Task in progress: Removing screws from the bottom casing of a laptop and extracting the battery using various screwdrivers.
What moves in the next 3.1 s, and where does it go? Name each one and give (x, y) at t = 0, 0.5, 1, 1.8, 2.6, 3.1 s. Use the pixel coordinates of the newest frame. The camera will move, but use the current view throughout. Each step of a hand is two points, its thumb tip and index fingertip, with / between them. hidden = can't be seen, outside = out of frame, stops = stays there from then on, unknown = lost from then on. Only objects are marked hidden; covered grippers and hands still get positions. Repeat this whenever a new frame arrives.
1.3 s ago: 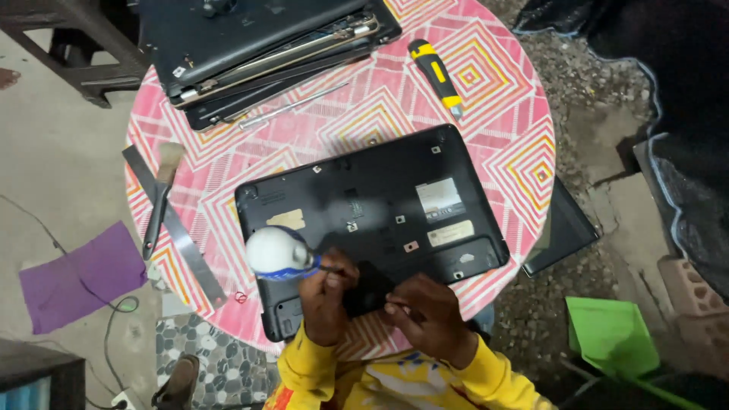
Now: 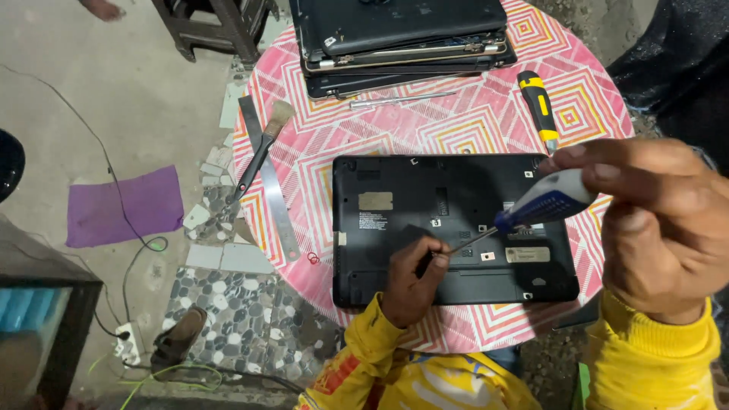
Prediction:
blue and white handled screwdriver: (522, 213) (523, 219) (573, 235) (564, 253) (576, 240) (594, 236)
left hand: (444, 255)/(451, 257) (441, 256)/(453, 253) (464, 260)/(471, 251) (285, 183)/(284, 172) (345, 128)/(347, 131) (433, 231)/(444, 235)
right hand: (633, 210)/(619, 163) (542, 210)/(612, 191) (472, 249)/(472, 235) (582, 233)/(549, 267) (588, 229)/(573, 248) (585, 235)/(572, 247)

